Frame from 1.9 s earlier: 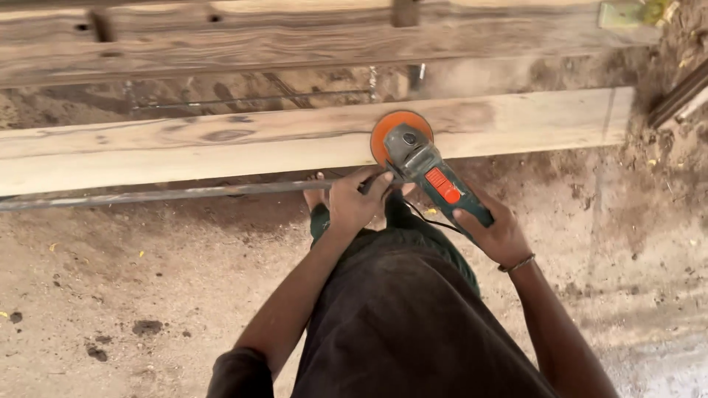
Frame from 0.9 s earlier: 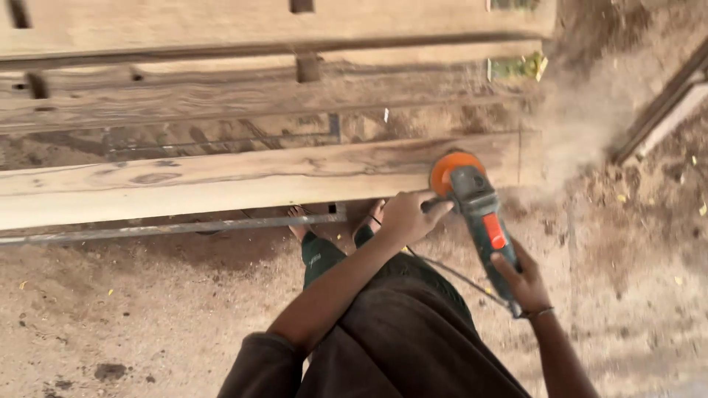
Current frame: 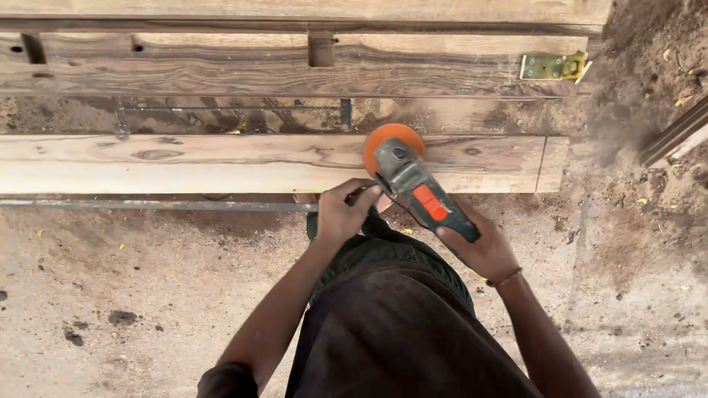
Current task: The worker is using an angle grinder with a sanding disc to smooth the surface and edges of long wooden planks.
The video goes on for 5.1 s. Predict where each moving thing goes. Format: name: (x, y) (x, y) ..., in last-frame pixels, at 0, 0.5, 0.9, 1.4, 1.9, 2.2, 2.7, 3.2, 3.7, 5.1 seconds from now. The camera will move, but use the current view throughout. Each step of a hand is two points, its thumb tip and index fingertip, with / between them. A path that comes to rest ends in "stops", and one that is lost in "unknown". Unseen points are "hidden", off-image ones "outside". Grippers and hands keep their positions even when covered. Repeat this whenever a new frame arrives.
angle grinder with orange sanding disc: (416, 186) (470, 197) (508, 193) (516, 187) (499, 177) (522, 174) (547, 173) (504, 147) (443, 129) (521, 151)
left hand: (376, 189)/(373, 184) (430, 194)/(425, 191) (470, 186)/(460, 180) (492, 172)/(480, 172) (483, 162)/(475, 151) (506, 154)/(490, 146) (537, 151)/(519, 144) (485, 125)/(470, 122) (412, 104)/(399, 107) (518, 129)/(495, 126)
right hand: (437, 228)/(444, 198) (485, 243)/(498, 211) (517, 238)/(529, 208) (512, 230)/(526, 207) (494, 225)/(500, 207) (518, 218)/(513, 203) (538, 218)/(529, 198) (508, 199)/(498, 172) (460, 178)/(457, 156) (512, 193)/(502, 180)

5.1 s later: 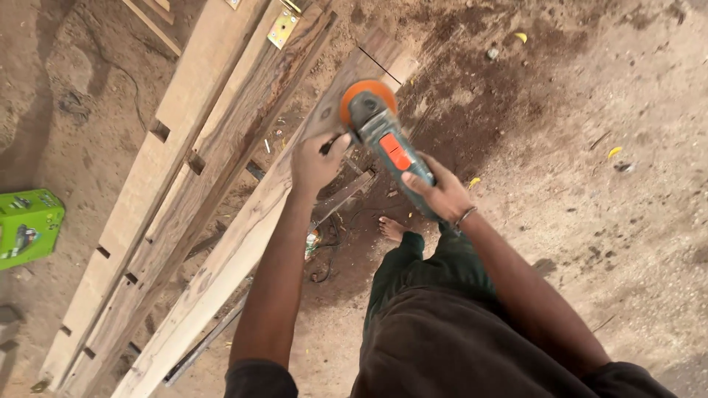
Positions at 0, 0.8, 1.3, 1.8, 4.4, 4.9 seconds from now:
angle grinder with orange sanding disc: (384, 135) (368, 165) (325, 210) (286, 234) (572, 186) (513, 199)
long two-tone wooden plank: (254, 227) (254, 227) (254, 227) (254, 227) (376, 103) (247, 239)
left hand: (349, 136)/(344, 145) (333, 173)/(327, 174) (291, 224)/(292, 228) (256, 251)/(257, 260) (306, 231)/(295, 210) (287, 235)/(271, 213)
right hand: (404, 176)/(416, 155) (395, 205)/(402, 181) (353, 244)/(356, 218) (314, 264)/(322, 238) (523, 234)/(528, 218) (492, 246)/(496, 218)

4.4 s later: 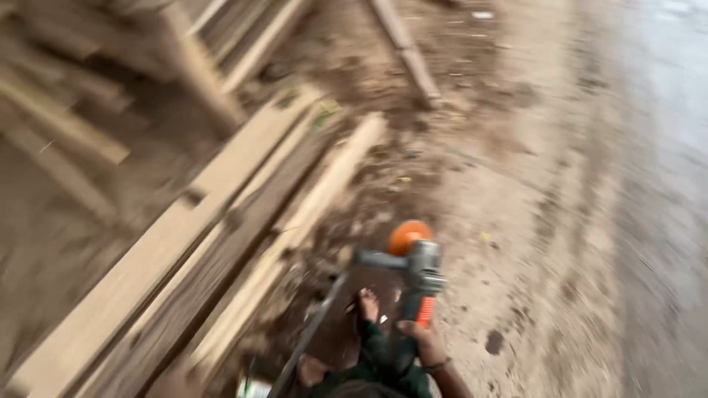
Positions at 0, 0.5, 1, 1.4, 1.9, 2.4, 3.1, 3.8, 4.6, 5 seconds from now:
angle grinder with orange sanding disc: (420, 282) (386, 291) (227, 382) outside outside outside outside outside (203, 384) outside
long two-tone wooden plank: (282, 249) (180, 360) (192, 387) stops
left hand: (213, 379)/(202, 358) (207, 355)/(189, 339) outside outside outside outside outside outside outside outside
right hand: (403, 323)/(404, 313) (382, 330)/(380, 310) (264, 370)/(269, 365) outside outside outside outside outside outside/(248, 362) outside

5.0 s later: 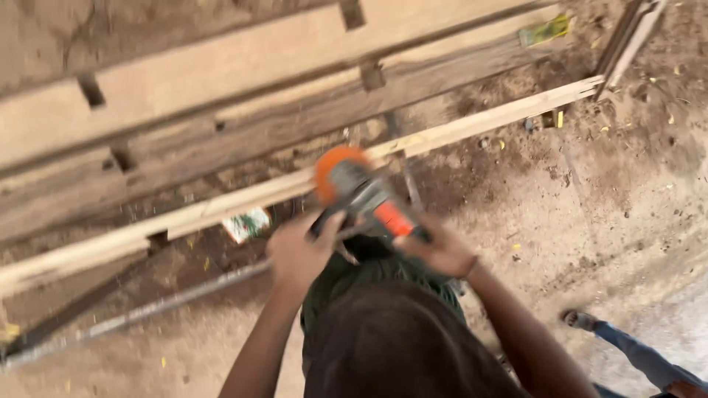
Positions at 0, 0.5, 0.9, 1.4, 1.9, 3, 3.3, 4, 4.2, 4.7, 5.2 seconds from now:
angle grinder with orange sanding disc: (373, 202) (429, 199) (497, 191) (570, 197) (600, 222) (503, 229) (474, 231) (109, 271) outside outside outside
left hand: (343, 218)/(333, 213) (392, 205)/(381, 198) (467, 191)/(450, 183) (545, 187)/(521, 191) (601, 194)/(582, 191) unknown
right hand: (401, 242)/(399, 200) (446, 239)/(445, 199) (513, 234)/(515, 199) (585, 240)/(578, 212) (599, 261)/(589, 251) (468, 283)/(467, 268) (457, 274)/(471, 250) (172, 299)/(188, 262) outside/(29, 312) outside outside

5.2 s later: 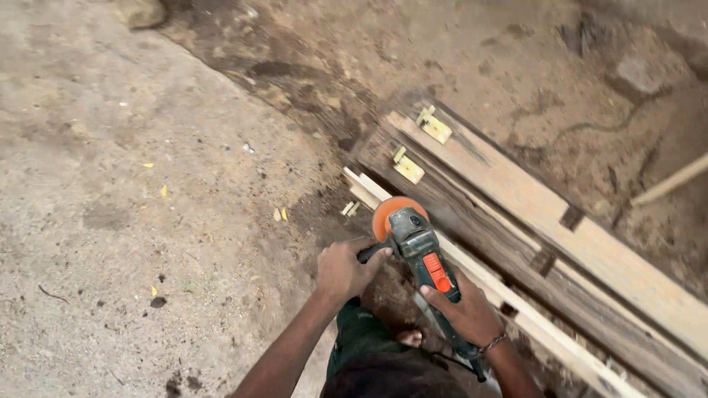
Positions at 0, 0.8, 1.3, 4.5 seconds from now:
angle grinder with orange sanding disc: (424, 252) (539, 329) (605, 397) hidden
long two-tone wooden plank: (531, 323) (531, 323) (531, 323) (465, 289)
left hand: (390, 252)/(378, 243) (511, 316)/(495, 303) (578, 378)/(554, 362) (433, 230)/(383, 265)
right hand: (425, 289)/(439, 271) (528, 370)/(540, 344) outside unknown

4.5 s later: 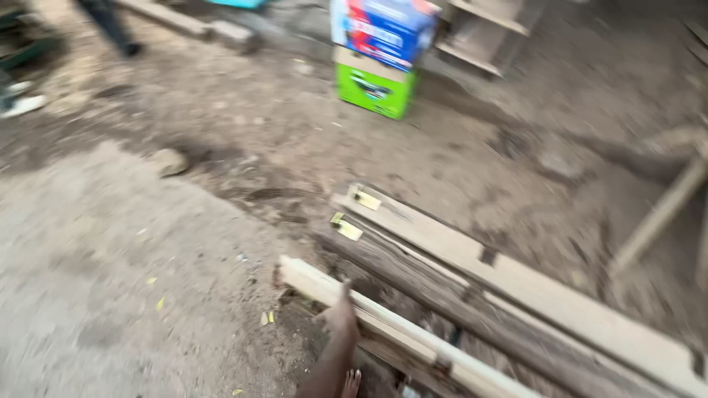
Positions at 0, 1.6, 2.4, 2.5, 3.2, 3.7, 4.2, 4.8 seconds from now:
angle grinder with orange sanding disc: hidden hidden (339, 298) (332, 292) (345, 290) (397, 325) (326, 273) (369, 297)
long two-tone wooden plank: (415, 348) (511, 388) stops
left hand: (347, 278)/(313, 319) (403, 331)/(403, 340) (304, 297)/(300, 309) (298, 293)/(294, 305) (317, 290)/(314, 294) (363, 312)/(358, 311) (296, 274)/(295, 274) (339, 293)/(336, 292)

